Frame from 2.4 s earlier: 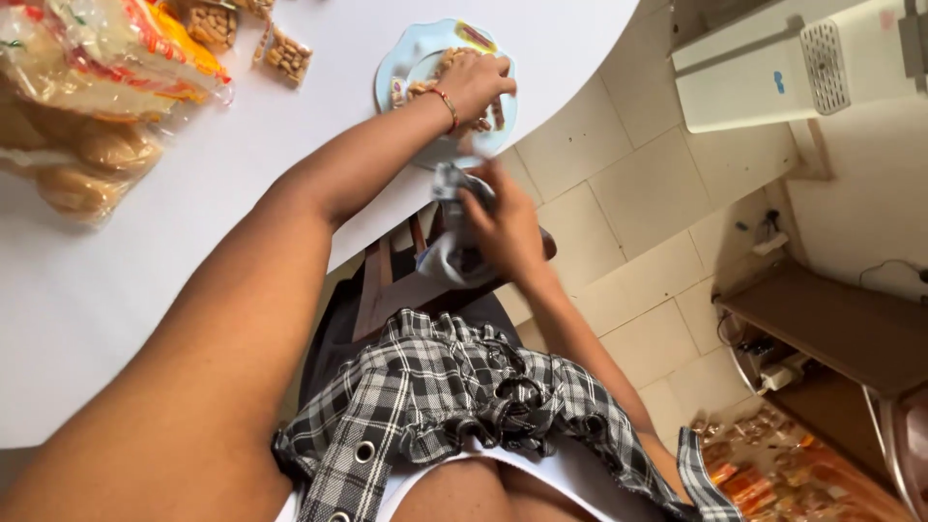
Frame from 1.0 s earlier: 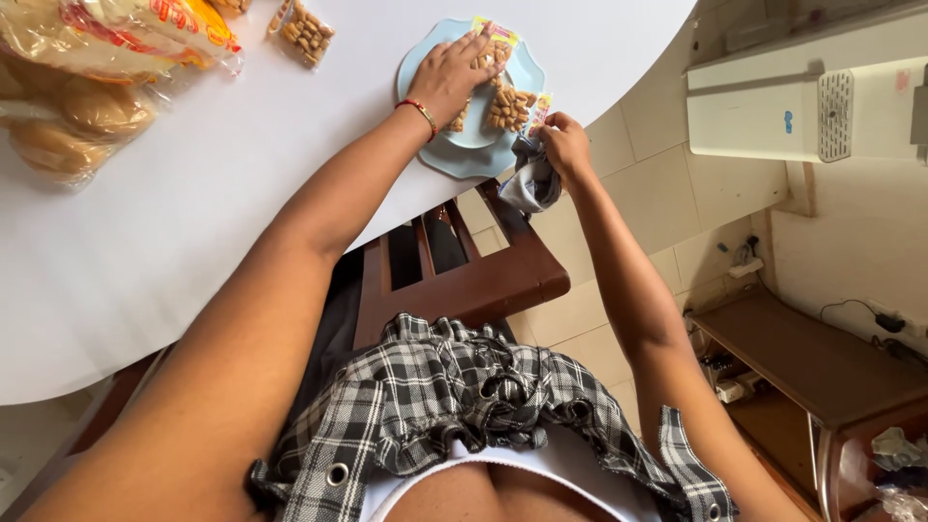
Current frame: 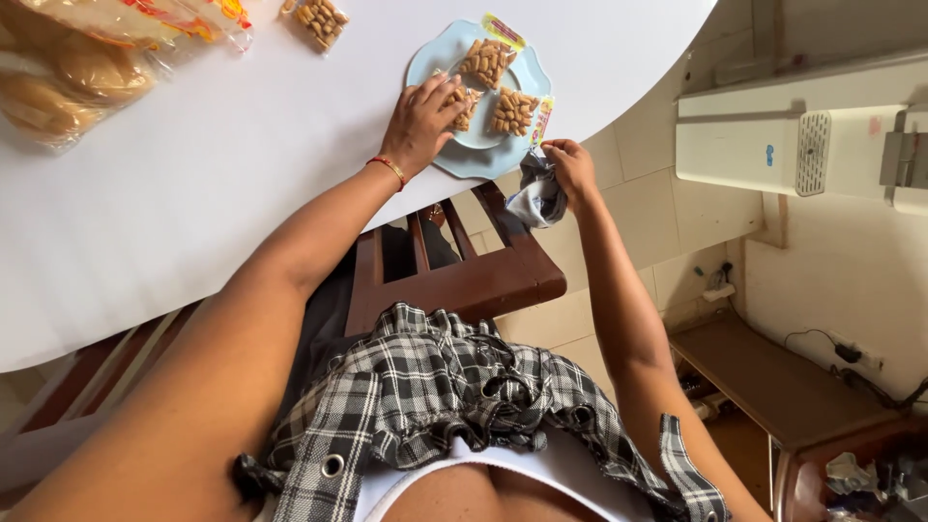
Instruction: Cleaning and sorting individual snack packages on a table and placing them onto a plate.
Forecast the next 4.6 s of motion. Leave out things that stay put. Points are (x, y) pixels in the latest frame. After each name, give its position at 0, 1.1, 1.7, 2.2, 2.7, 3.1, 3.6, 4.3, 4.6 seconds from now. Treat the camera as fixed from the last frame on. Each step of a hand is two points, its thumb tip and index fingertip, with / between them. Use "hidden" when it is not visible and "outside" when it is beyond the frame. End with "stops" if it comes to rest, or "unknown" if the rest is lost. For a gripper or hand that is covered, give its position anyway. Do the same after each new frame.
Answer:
small peanut packet: (461, 107) (450, 117) (425, 93) (449, 108) (451, 114) (432, 93) (451, 105) (455, 93) (457, 101)
left hand: (451, 137)/(467, 103) (451, 122)/(474, 82) (449, 127)/(491, 98) (444, 132)/(458, 87) (467, 138)/(476, 86) (470, 139)/(485, 93) (445, 128)/(461, 76) (456, 121)/(458, 69) (459, 126)/(479, 68)

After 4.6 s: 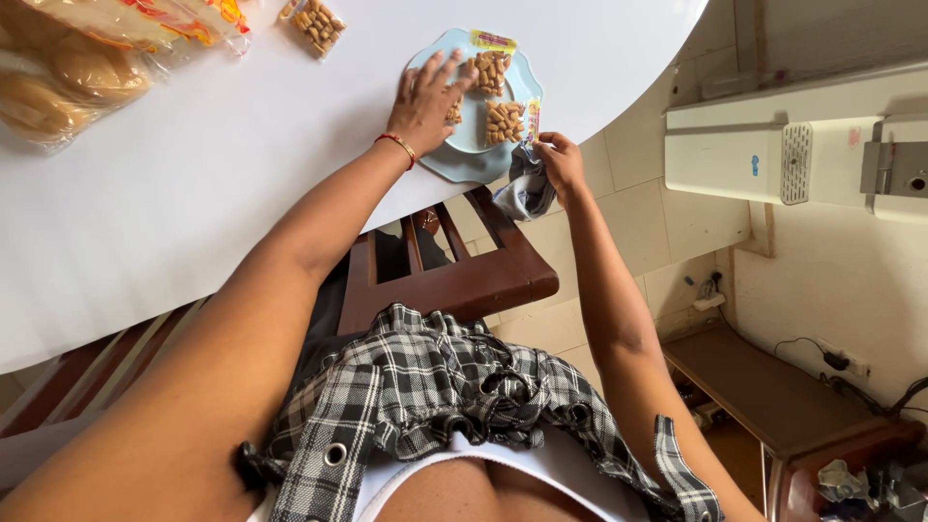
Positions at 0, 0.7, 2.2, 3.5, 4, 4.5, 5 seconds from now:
grey cloth: (525, 188) (520, 187) (551, 202) (416, 177) (424, 167) (409, 174) (458, 193)
small peanut packet: (451, 106) (427, 97) (469, 122) stops
small peanut packet: (489, 68) (486, 66) (513, 90) stops
small peanut packet: (508, 122) (512, 122) (544, 136) stops
small peanut packet: (316, 25) (316, 25) (316, 25) (316, 25) outside (331, 87) (75, 142)
left hand: (452, 131)/(473, 74) (460, 132)/(489, 89) (394, 157)/(391, 95) outside (357, 4)/outside (355, 106)/(361, 102) (239, 54)/(324, 54)
right hand: (535, 143)/(533, 138) (532, 138)/(527, 138) (575, 168)/(571, 163) (448, 122)/(442, 116) (453, 116)/(449, 113) (429, 117)/(427, 114) (504, 166)/(471, 149)

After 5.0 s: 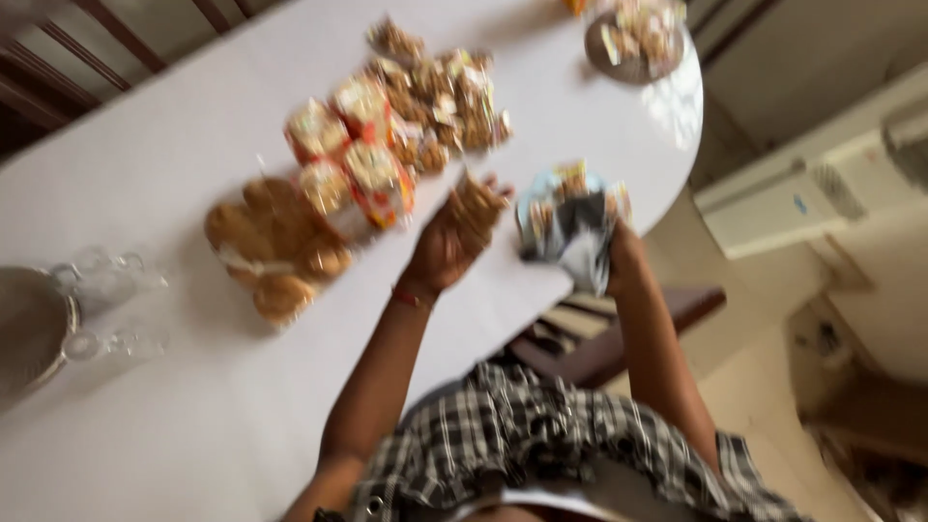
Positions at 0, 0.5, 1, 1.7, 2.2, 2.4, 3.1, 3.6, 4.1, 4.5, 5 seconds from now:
grey cloth: (577, 239) (545, 275) (511, 229) (485, 235) (461, 279) (484, 221) (481, 227) (500, 267) (507, 311) (510, 324) (513, 303)
small peanut packet: (476, 207) (466, 290) (488, 294) (442, 278) (445, 237) (471, 262) (464, 281) (470, 273) (467, 323) (469, 339) (475, 302)
left hand: (451, 192)/(488, 177) (434, 234)/(464, 209) (496, 278)/(515, 249) (453, 247)/(478, 210) (431, 241)/(473, 230) (460, 263)/(484, 226) (452, 277)/(491, 241) (419, 242)/(481, 211) (444, 261)/(477, 223) (460, 289)/(462, 215) (464, 267)/(481, 229)
right hand: (603, 207)/(575, 208) (569, 255)/(577, 216) (521, 215)/(512, 215) (488, 225)/(504, 195) (455, 272)/(459, 246) (498, 208)/(483, 212) (485, 212)/(469, 231) (488, 263)/(486, 250) (509, 269)/(492, 252) (508, 280)/(495, 255) (508, 270)/(499, 259)

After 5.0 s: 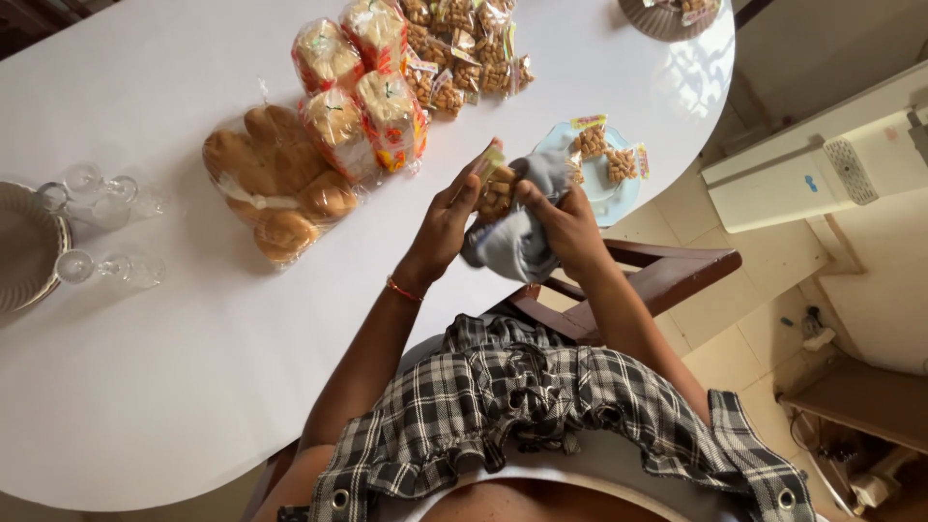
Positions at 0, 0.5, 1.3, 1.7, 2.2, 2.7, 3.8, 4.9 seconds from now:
grey cloth: (522, 229) (495, 201) (513, 168) (496, 181) (492, 190) (513, 141) (463, 203) (521, 228)
small peanut packet: (494, 186) (505, 200) (521, 223) (473, 142) (493, 180) (513, 218) hidden (487, 202)
left hand: (478, 179)/(498, 146) (496, 215)/(512, 188) (506, 204)/(525, 169) (458, 151)/(508, 144) (478, 187)/(479, 155) (474, 189)/(522, 193) (426, 163)/(433, 135) (473, 177)/(497, 154)
right hand: (521, 192)/(512, 185) (500, 177)/(514, 142) (529, 148)/(521, 143) (477, 203)/(489, 175) (497, 204)/(498, 185) (533, 140)/(534, 120) (457, 212)/(464, 198) (504, 191)/(503, 173)

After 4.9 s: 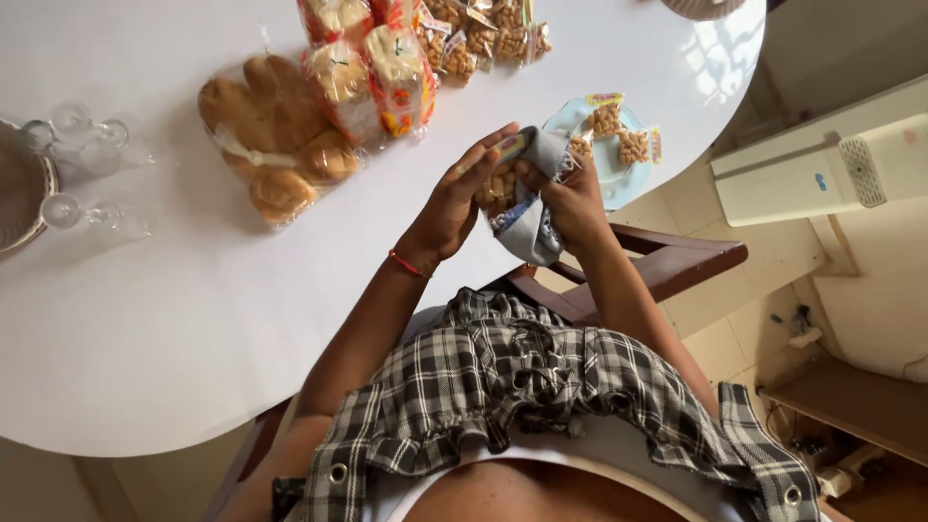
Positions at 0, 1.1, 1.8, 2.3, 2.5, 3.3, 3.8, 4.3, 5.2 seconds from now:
grey cloth: (534, 210) (498, 163) (494, 138) (481, 169) (495, 216) (769, 199) (738, 187) (626, 217) (567, 215)
small peanut packet: (500, 180) hidden hidden (452, 117) (459, 126) (487, 201) (505, 182) (557, 132) (528, 187)
left hand: (490, 150)/(515, 129) (471, 124)/(475, 85) (468, 152)/(485, 114) (433, 108)/(429, 68) (413, 105)/(451, 81) (498, 174)/(505, 167) (522, 154)/(535, 148) (559, 123)/(553, 113) (532, 197)/(526, 192)
right hand: (519, 169)/(519, 150) (498, 164)/(498, 146) (514, 123)/(499, 118) (483, 197)/(481, 195) (509, 221)/(505, 220) (792, 209)/(855, 183) (765, 188)/(760, 142) (592, 172)/(588, 177) (558, 182)/(553, 186)

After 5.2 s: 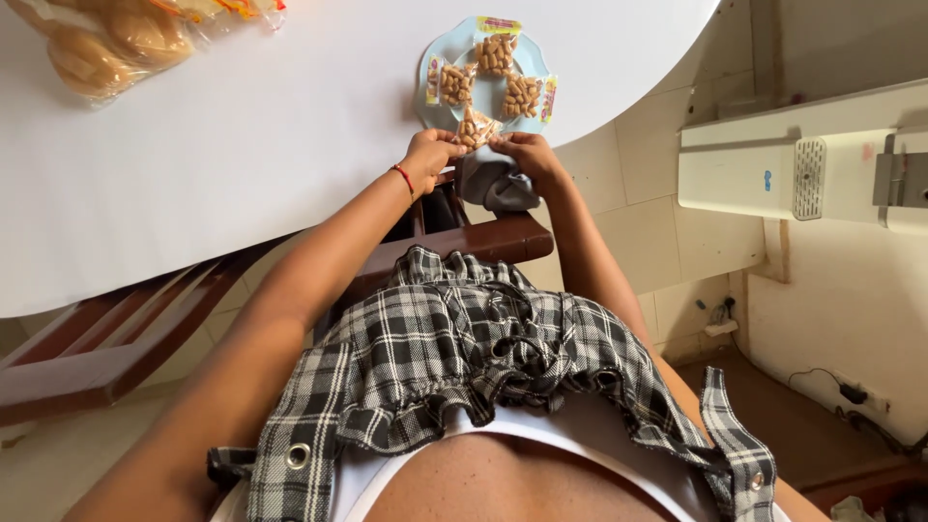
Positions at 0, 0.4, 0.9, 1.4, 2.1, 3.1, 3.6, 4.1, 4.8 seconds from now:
grey cloth: (496, 181) (500, 186) (507, 185) (570, 157) (474, 90) outside (441, 11) (460, 24) (488, 45)
small peanut packet: (476, 130) (484, 135) (497, 124) (497, 124) (497, 124) (497, 124) (497, 124) hidden hidden
left hand: (465, 148)/(461, 140) (468, 150)/(465, 147) (463, 157)/(444, 140) (432, 128)/(433, 116) (375, 76)/(380, 66) outside outside outside outside
right hand: (494, 140)/(490, 143) (501, 151)/(501, 134) (513, 153)/(516, 138) (606, 129)/(601, 115) (517, 52)/(509, 36) outside outside outside (560, 14)/outside

